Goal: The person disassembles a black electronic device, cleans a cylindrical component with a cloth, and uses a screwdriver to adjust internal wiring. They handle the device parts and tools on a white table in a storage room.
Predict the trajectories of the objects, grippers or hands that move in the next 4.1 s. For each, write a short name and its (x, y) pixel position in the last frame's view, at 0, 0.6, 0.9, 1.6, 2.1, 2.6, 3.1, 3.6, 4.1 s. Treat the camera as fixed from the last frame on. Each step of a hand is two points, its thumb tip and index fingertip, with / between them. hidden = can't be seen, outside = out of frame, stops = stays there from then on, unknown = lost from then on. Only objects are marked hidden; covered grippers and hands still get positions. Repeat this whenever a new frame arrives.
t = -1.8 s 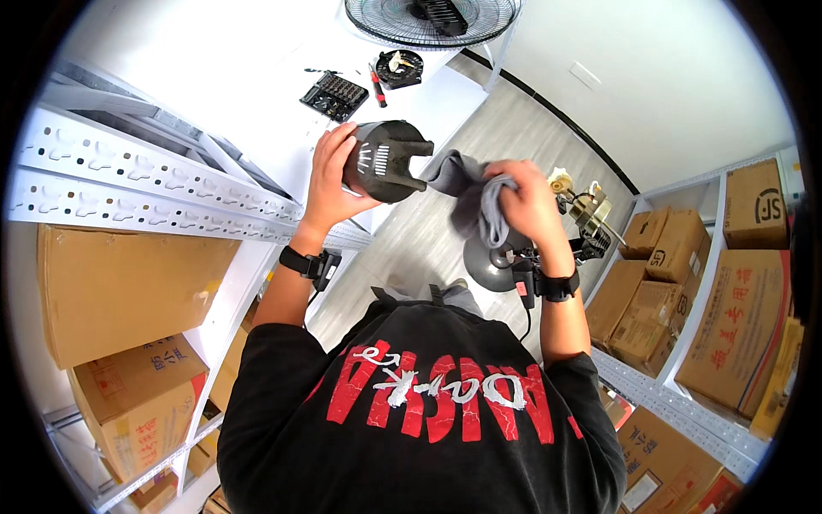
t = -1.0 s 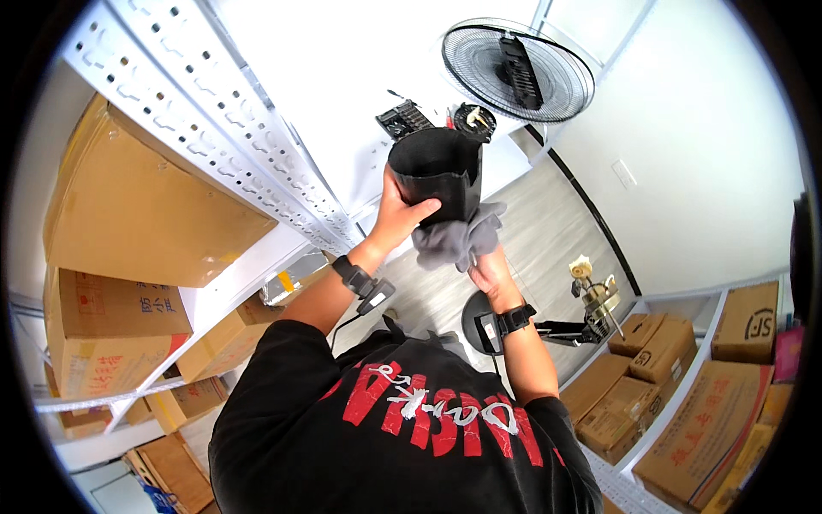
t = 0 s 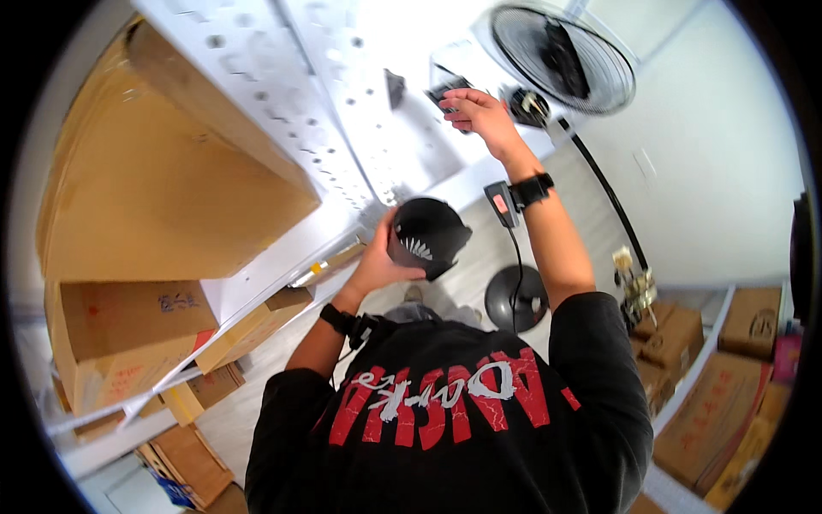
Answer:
black plastic motor cover: (429, 238) (542, 280) (577, 306) (579, 291) (503, 202) (405, 71) (373, 58) (388, 55) (396, 57)
left hand: (423, 274)/(399, 207) (532, 294)/(539, 246) (563, 322)/(578, 272) (562, 314)/(564, 264) (484, 208)/(480, 191) (424, 175)/(414, 166) (430, 196)/(418, 179) (435, 192)/(422, 174) (437, 179)/(422, 159)
right hand: (457, 103)/(448, 99) (535, 320)/(570, 285) (572, 343)/(603, 318) (580, 334)/(604, 298) (522, 236)/(542, 189) (425, 88)/(436, 62) (374, 63)/(395, 47) (388, 55)/(418, 47) (508, 88)/(506, 88)

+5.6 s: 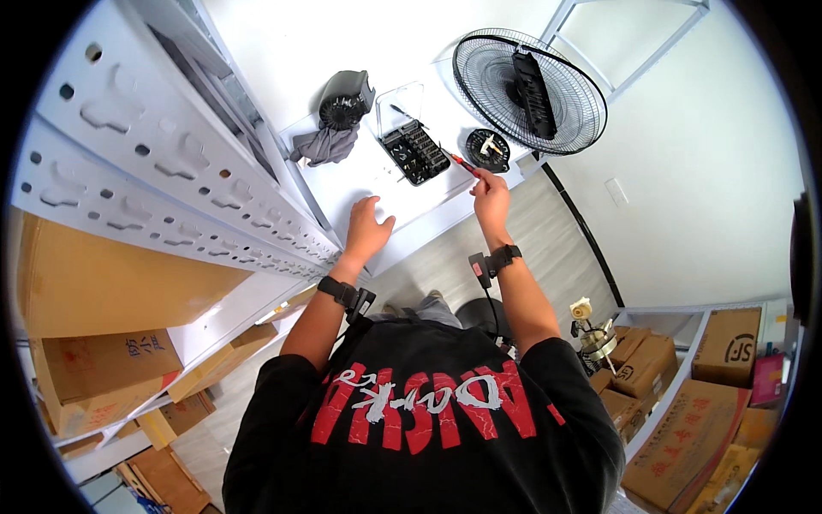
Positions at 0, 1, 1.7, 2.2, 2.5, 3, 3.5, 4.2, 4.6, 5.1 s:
red and black screwdriver: (465, 164) (491, 175) (553, 239) (573, 255) (573, 253) (549, 241) (463, 245) (483, 253) (503, 266) (557, 326)
small silver screw: hidden hidden hidden hidden hidden hidden hidden (400, 179) (455, 230) (532, 287)
left hand: (391, 219)/(377, 198) (444, 161)/(440, 147) (443, 142)/(443, 144) (434, 141)/(432, 140) (431, 138)/(430, 137) (496, 210)/(505, 193) (427, 241)/(430, 235) (394, 182)/(396, 182) (450, 230)/(451, 225) (528, 286)/(533, 284)
right hand: (482, 180)/(478, 171) (523, 190)/(516, 183) (565, 253)/(564, 247) (583, 272)/(582, 266) (584, 272)/(583, 265) (569, 254)/(567, 248) (483, 253)/(484, 246) (489, 270)/(492, 262) (508, 283)/(509, 272) (557, 342)/(559, 331)

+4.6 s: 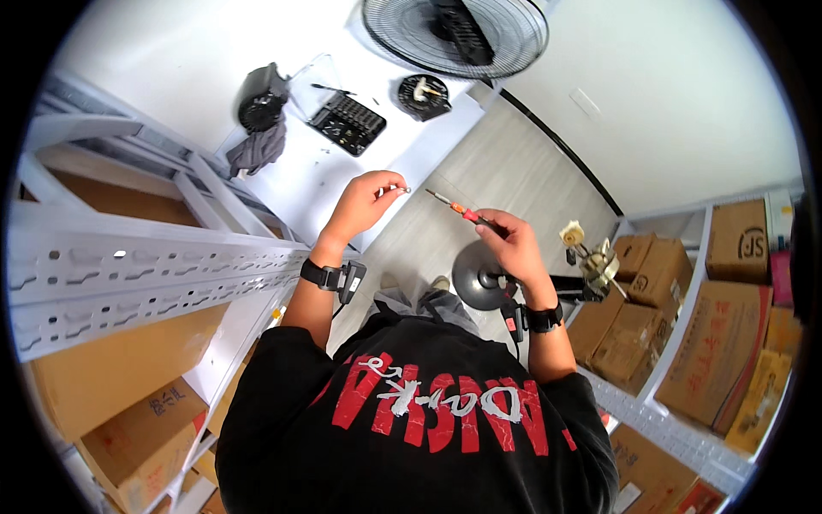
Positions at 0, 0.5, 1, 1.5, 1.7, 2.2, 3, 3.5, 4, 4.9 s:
red and black screwdriver: (467, 213) (543, 261) (561, 306) (559, 337) (573, 355) (566, 351) (554, 340) (550, 339) (534, 353) (560, 322)
small silver screw: (406, 190) (507, 227) (534, 274) (541, 299) (563, 317) (561, 326) (554, 314) (548, 318) (533, 336) (560, 301)
left hand: (400, 191)/(401, 186) (501, 227)/(506, 223) (531, 278)/(536, 273) (528, 292)/(539, 282) (490, 280)/(487, 279) (460, 353)/(454, 347) (462, 359)/(451, 358) (520, 312)/(522, 309) (531, 332)/(536, 332) (529, 289)/(528, 270)
right hand: (479, 230)/(477, 218) (550, 279)/(551, 266) (565, 323)/(567, 310) (559, 352)/(560, 342) (571, 371)/(572, 361) (567, 363)/(566, 356) (556, 347)/(551, 343) (552, 345)/(547, 343) (537, 362)/(530, 358) (562, 329)/(556, 327)

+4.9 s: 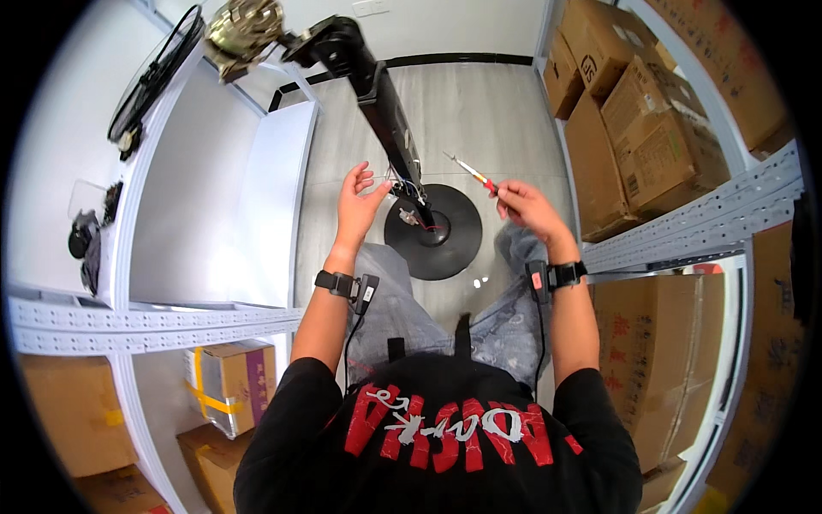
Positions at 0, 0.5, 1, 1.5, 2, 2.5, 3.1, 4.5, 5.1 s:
red and black screwdriver: (488, 184) (469, 179) (460, 187) (455, 189) (450, 190) (453, 187) stops
small silver screw: (448, 155) (437, 160) (426, 170) (420, 176) stops
left hand: (388, 184)/(370, 165) (398, 192)/(394, 179) (399, 195)/(389, 186) (400, 196)/(392, 189) (397, 204)/(391, 196) (403, 201)/(397, 197) stops
right hand: (502, 189)/(492, 196) (482, 184)/(478, 188) (474, 195)/(471, 196) (470, 195)/(467, 194) (465, 195)/(462, 194) (467, 189)/(466, 189) stops

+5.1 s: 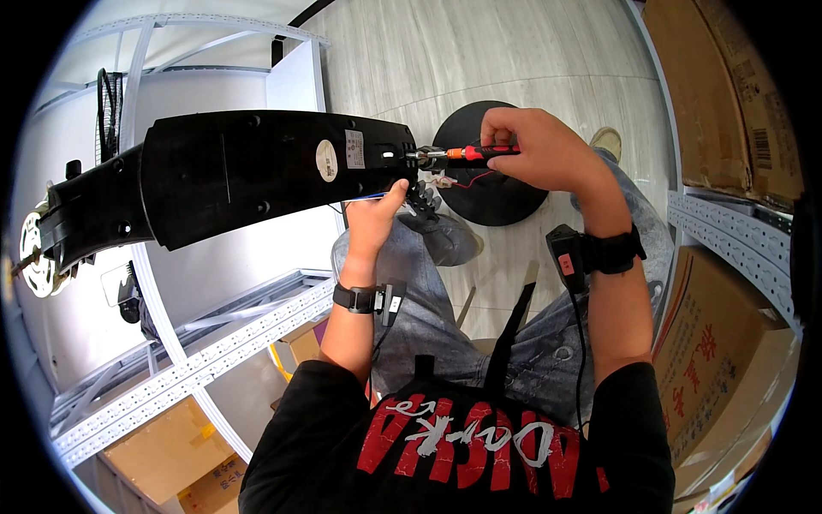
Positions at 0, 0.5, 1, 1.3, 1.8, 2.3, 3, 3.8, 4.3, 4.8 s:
left hand: (403, 181)/(396, 176) (407, 180)/(399, 176) (407, 177)/(403, 175) (409, 177)/(403, 174) stops
right hand: (495, 160)/(493, 146) (490, 153)/(492, 141) (487, 157)/(490, 146) (492, 146)/(495, 141) (491, 151)/(497, 141) (489, 151)/(494, 138) (488, 153)/(491, 142) (493, 151)/(491, 135) (501, 138)/(498, 134) (496, 154)/(493, 141)

